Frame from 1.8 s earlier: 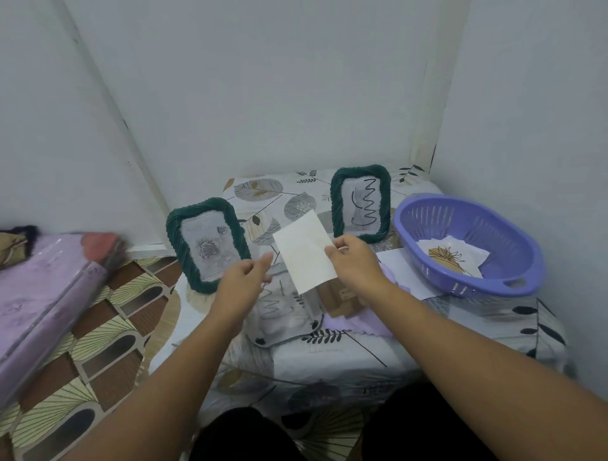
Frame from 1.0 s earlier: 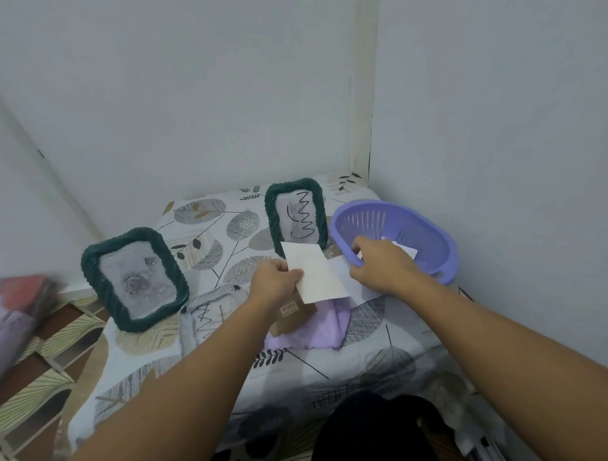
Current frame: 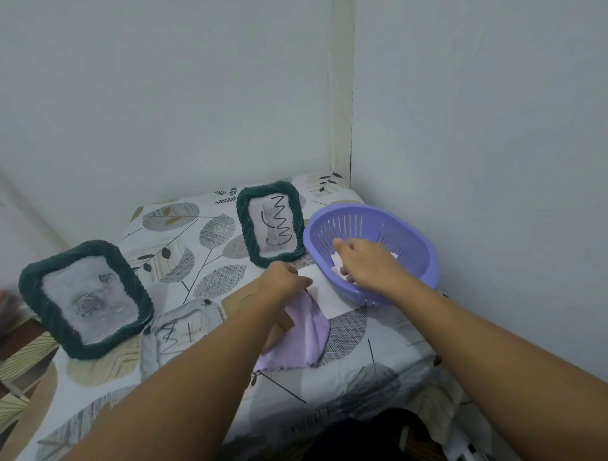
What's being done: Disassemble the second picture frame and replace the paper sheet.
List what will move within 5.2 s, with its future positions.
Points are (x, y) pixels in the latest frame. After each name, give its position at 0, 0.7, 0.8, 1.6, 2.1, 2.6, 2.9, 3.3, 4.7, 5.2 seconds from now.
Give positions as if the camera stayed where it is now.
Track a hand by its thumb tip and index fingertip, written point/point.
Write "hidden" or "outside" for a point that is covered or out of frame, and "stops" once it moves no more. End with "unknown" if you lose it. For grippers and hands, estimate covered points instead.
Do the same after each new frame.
paper sheet with orange plant print: hidden (357, 266) (359, 267) (354, 249) (259, 218) (166, 322) (168, 343) (179, 347) (184, 351) (184, 351)
brown cardboard frame backing: (257, 312) (257, 312) (257, 312) (257, 312) (257, 312) (257, 312) (257, 312) (257, 312) (257, 312) (244, 320)
left hand: (312, 282)/(303, 282) (322, 251)/(315, 267) (322, 252)/(314, 267) (324, 250)/(313, 262) (273, 208)/(271, 231) (149, 302)/(160, 307) (149, 326)/(143, 330) (165, 332)/(148, 339) (132, 343)/(133, 343) (133, 345)/(136, 339)
right hand: (337, 239)/(345, 265) (369, 285)/(380, 262) (374, 288)/(382, 260) (385, 249)/(382, 257) (280, 237)/(281, 240) (181, 310)/(190, 295) (188, 331)/(196, 329) (198, 333)/(208, 331) (207, 310)/(214, 301) (236, 317)/(261, 292)

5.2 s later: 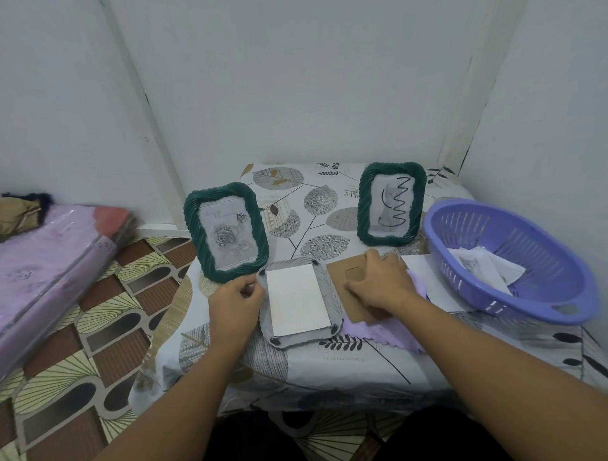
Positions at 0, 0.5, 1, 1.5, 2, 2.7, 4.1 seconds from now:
brown cardboard frame backing: (359, 288) (344, 265) (295, 280) (292, 292) (296, 298) (296, 302) (296, 303)
left hand: (258, 281)/(259, 277) (258, 280)/(261, 281) (275, 266)/(278, 276) (268, 279)/(267, 291) (276, 286)/(269, 303) (282, 293)/(266, 298) (278, 298)/(267, 312)
right hand: (345, 283)/(369, 266) (335, 263)/(360, 229) (279, 267)/(311, 240) (308, 279)/(311, 275) (313, 279)/(314, 276) (313, 286)/(314, 281) (311, 289)/(322, 297)

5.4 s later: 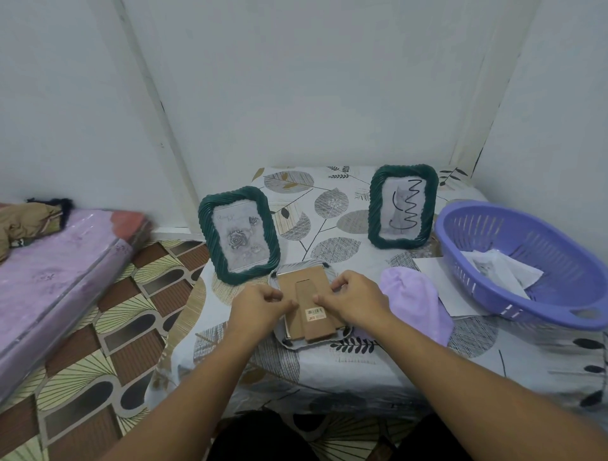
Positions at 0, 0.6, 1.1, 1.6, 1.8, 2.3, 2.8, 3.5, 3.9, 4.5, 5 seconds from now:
left hand: (295, 299)/(281, 294) (299, 299)/(287, 289) (293, 305)/(281, 291) (287, 294)/(275, 283) (285, 276)/(273, 271) (289, 279)/(275, 274) (289, 280)/(280, 280) (290, 280)/(274, 270) (290, 280)/(277, 271) (282, 273)/(277, 272) (294, 339)/(289, 337)
right hand: (313, 294)/(334, 291) (312, 297)/(336, 293) (311, 296)/(338, 293) (310, 295)/(336, 286) (319, 279)/(339, 271) (320, 276)/(330, 260) (318, 276)/(326, 264) (319, 276)/(328, 263) (318, 276)/(324, 265) (318, 274)/(324, 261) (300, 318)/(305, 296)

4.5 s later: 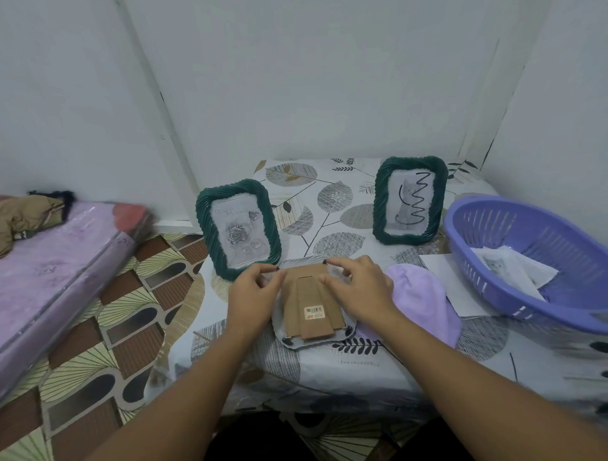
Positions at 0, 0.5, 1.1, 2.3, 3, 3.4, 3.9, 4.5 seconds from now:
left hand: (283, 270)/(278, 269) (294, 339)/(290, 337) (297, 338)/(286, 341) (309, 308)/(300, 289) (310, 308)/(302, 290) (311, 309)/(303, 291) (309, 308)/(302, 292) (284, 285)/(274, 281)
right hand: (320, 271)/(326, 257) (301, 317)/(306, 294) (302, 318)/(307, 295) (328, 310)/(330, 302) (337, 334)/(337, 319) (343, 329)/(340, 315) (341, 323)/(346, 317) (349, 283)/(347, 281)

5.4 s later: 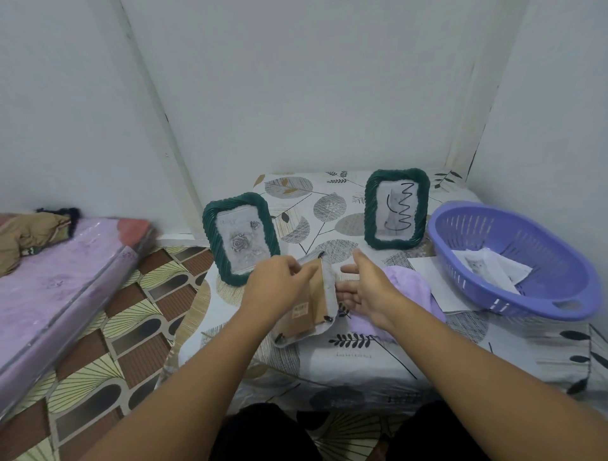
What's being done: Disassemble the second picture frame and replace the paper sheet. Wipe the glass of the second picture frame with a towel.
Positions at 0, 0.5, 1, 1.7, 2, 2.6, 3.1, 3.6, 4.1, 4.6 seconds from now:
paper sheet with orange plant print: hidden hidden (312, 276) (319, 297) (317, 304) stops
brown cardboard frame backing: (303, 302) (287, 304) hidden hidden hidden hidden hidden hidden hidden hidden
gray picture frame: (305, 300) (293, 288) (311, 277) (319, 301) (320, 306) stops
lavender towel: (406, 296) (406, 296) (406, 296) (406, 296) (400, 315) (408, 314) (369, 290) (365, 291) (366, 289) (361, 294)
left hand: (316, 262)/(302, 276) (304, 254)/(299, 265) (279, 259)/(279, 269) (292, 292)/(277, 302) (296, 283)/(286, 269) (293, 294)/(290, 282) (298, 298)/(290, 279) (291, 292)/(287, 276) stops
right hand: (355, 251)/(338, 271) (344, 255)/(326, 263) (337, 273)/(332, 264) (340, 278)/(340, 279) (357, 280)/(366, 281) (365, 281)/(371, 287) (310, 267)/(313, 266) (311, 292)/(308, 287) (308, 277)/(305, 273) (305, 287)/(299, 282)

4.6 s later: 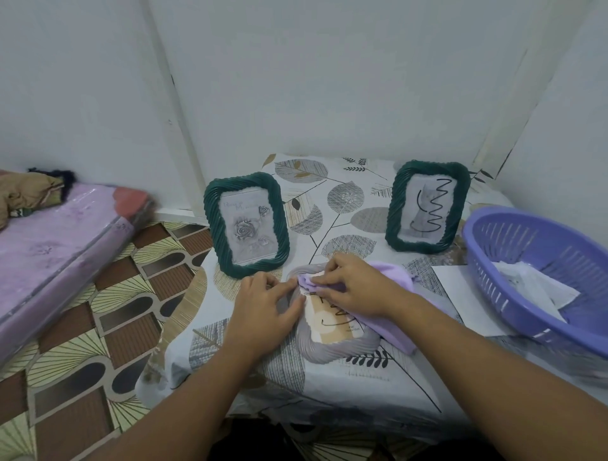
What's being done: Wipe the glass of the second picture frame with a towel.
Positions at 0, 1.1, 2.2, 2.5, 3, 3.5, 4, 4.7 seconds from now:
right hand: (316, 288)/(309, 281) (317, 280)/(315, 280) (313, 278)/(311, 277) (316, 280)/(313, 281) (316, 291)/(312, 290) (316, 284)/(313, 283) (315, 288)/(311, 287) (319, 300)/(316, 297)

